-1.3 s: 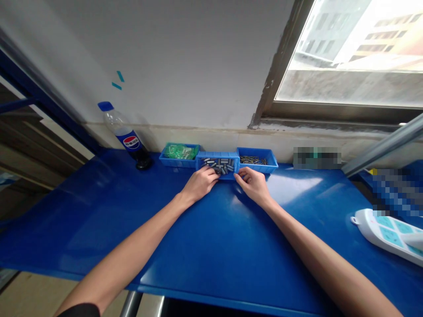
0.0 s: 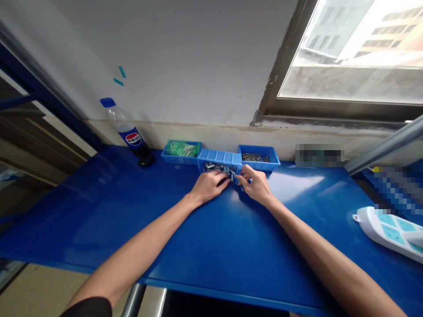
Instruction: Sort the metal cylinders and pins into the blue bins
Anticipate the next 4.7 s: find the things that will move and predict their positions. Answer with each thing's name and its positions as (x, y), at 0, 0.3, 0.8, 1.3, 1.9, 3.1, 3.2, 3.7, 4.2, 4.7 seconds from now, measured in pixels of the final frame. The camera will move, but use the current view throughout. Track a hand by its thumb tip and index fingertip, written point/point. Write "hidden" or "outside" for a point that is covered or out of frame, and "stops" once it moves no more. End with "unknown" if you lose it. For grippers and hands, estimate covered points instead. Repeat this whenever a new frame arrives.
blue plastic bin: (220, 162) (219, 162) (221, 159) (217, 151) (222, 152) stops
blue plastic bin: (259, 158) (259, 158) (259, 158) (259, 158) (255, 160) (204, 163) (206, 164) (221, 165) (234, 157) (262, 150)
left hand: (229, 181)/(228, 180) (229, 181)/(226, 183) (227, 176)/(225, 180) (214, 186)/(213, 170) (236, 196)/(235, 178) (212, 174)/(203, 153) (216, 177)/(205, 153) (229, 178)/(218, 150) (242, 173)/(228, 138) (235, 174)/(231, 159)
right hand: (237, 177)/(240, 177) (238, 177)/(240, 179) (239, 175)/(240, 178) (231, 154)/(238, 154) (256, 169)/(261, 168) (229, 180)/(229, 178) (231, 179)/(230, 177) (235, 179)/(230, 177) (232, 183)/(233, 176) (264, 164)/(258, 158)

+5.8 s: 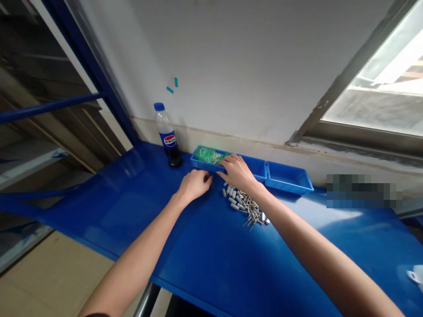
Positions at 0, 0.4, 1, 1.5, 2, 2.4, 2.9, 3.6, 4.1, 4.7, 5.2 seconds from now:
blue plastic bin: (210, 159) (205, 147) (240, 168) (275, 187) (271, 186) (228, 163) (202, 160) (215, 160) stops
left hand: (212, 177)/(209, 184) (225, 176)/(220, 169) (252, 192)/(237, 157) (258, 204)/(266, 161) (256, 204)/(263, 163) (227, 175)/(206, 145) unknown
right hand: (219, 171)/(218, 167) (220, 160)/(218, 161) (261, 171)/(252, 157) (284, 183)/(268, 177) (284, 192)/(278, 184) (236, 184)/(234, 173) (213, 167)/(212, 165) (239, 172)/(232, 170) (249, 178)/(245, 176) (263, 172)/(259, 171) (291, 190)/(300, 211)

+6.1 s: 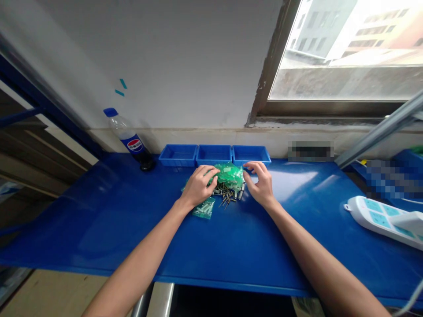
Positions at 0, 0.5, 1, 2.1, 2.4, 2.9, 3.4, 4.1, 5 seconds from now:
small green parts bag: hidden (228, 174) (233, 169) (176, 155) (176, 155) (176, 155) (176, 155) hidden hidden
small green parts bag: hidden hidden hidden hidden (225, 172) (226, 165) (213, 160) (178, 155) (178, 155)
small green parts bag: hidden hidden hidden hidden hidden hidden hidden (232, 173) (228, 162)
left hand: (216, 177)/(221, 171) (220, 180)/(225, 168) (225, 178)/(224, 176) (208, 169)/(212, 169) (213, 175)/(217, 166) (221, 177)/(221, 164) (208, 164)/(208, 172) (215, 172)/(219, 173) (220, 173)/(224, 173)
right hand: (245, 172)/(243, 170) (235, 177)/(229, 173) (241, 170)/(242, 167) (232, 168)/(228, 167) (231, 179)/(222, 165) (234, 163)/(227, 163) (226, 163)/(228, 162) (241, 169)/(241, 166) (234, 161)/(243, 152)

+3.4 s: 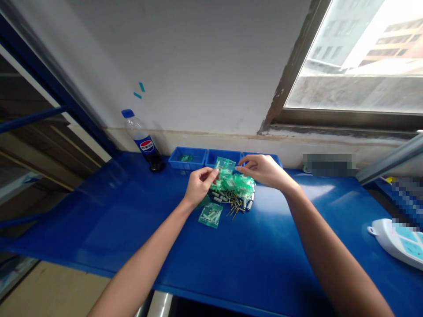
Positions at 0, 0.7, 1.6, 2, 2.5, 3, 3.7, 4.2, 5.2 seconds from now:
small green parts bag: (225, 167) (189, 159) (189, 159) (189, 159) hidden hidden hidden hidden hidden
small green parts bag: hidden (243, 181) (242, 171) (218, 173) (188, 159) (188, 159) hidden hidden hidden
small green parts bag: hidden hidden hidden (253, 184) (251, 185) (233, 170) (195, 158) (189, 159) hidden
small green parts bag: hidden hidden hidden hidden hidden hidden (199, 191) (199, 188) (191, 159)
left hand: (219, 170)/(218, 179) (226, 179)/(229, 180) (231, 181)/(234, 181) (218, 172)/(215, 175) (208, 164)/(210, 166) (223, 174)/(225, 175) (201, 158)/(206, 166) (205, 200)/(207, 182) (188, 153)/(194, 161)
right hand: (237, 171)/(239, 170) (253, 177)/(252, 174) (248, 169)/(257, 161) (247, 169)/(252, 166) (264, 190)/(258, 184) (242, 171)/(241, 166) (231, 165)/(232, 163) (227, 178)/(224, 175) (215, 177)/(216, 173)

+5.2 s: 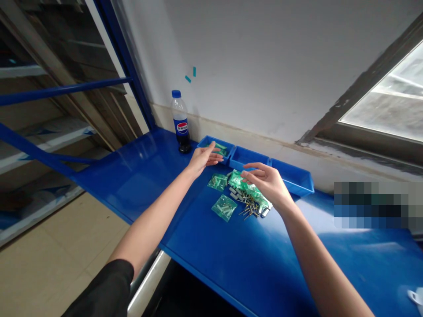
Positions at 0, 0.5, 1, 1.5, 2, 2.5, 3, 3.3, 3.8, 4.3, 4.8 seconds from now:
small green parts bag: (224, 208) (223, 209) (227, 210) (236, 187) (234, 164) (217, 149) (217, 149) hidden hidden hidden hidden
small green parts bag: (217, 182) (217, 182) (217, 182) (217, 182) (217, 182) (220, 180) (236, 171) (241, 176) (217, 148) (217, 148) hidden
small green parts bag: hidden hidden hidden hidden hidden hidden hidden hidden hidden (239, 174) (248, 173)
left hand: (219, 143)/(220, 152) (222, 157)/(223, 162) (227, 161)/(227, 165) (233, 163)/(231, 169) (232, 165)/(227, 171) (219, 185)/(224, 172) (239, 179)/(234, 166) (237, 177)/(232, 181) (224, 152)/(225, 158) (236, 170)/(236, 161) (246, 175)/(239, 180)
right hand: (241, 173)/(241, 169) (223, 213)/(215, 199) (231, 212)/(217, 199) (232, 192)/(225, 183) (248, 170)/(249, 166) (248, 174)/(247, 171) (242, 180)/(241, 181) (247, 176)/(247, 178) (251, 172)/(249, 171) (256, 172)/(253, 170) (248, 174)/(249, 170)

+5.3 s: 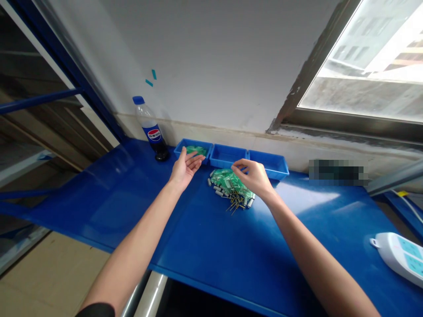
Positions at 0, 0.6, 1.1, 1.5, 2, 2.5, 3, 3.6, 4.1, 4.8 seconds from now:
small green parts bag: hidden (226, 175) (224, 168) (193, 150) (193, 150) hidden hidden hidden hidden hidden
small green parts bag: hidden hidden hidden (234, 178) (232, 177) (228, 173) (194, 148) (194, 148) hidden hidden
small green parts bag: hidden hidden hidden hidden hidden hidden (233, 179) (228, 168) (197, 147) (194, 147)
left hand: (189, 145)/(197, 154) (205, 152)/(214, 163) (222, 171)/(218, 177) (194, 147)/(203, 156) (207, 153)/(214, 165) (224, 177)/(219, 183) (201, 153)/(203, 155) (225, 175)/(223, 175) (202, 152)/(202, 156) (213, 161)/(215, 164)
right hand: (232, 168)/(231, 170) (229, 172)/(224, 173) (232, 164)/(233, 158) (230, 177)/(227, 170) (230, 179)/(227, 171) (232, 166)/(232, 163) (238, 183)/(226, 174) (231, 168)/(230, 160) (226, 176)/(224, 173) (224, 171)/(222, 169)

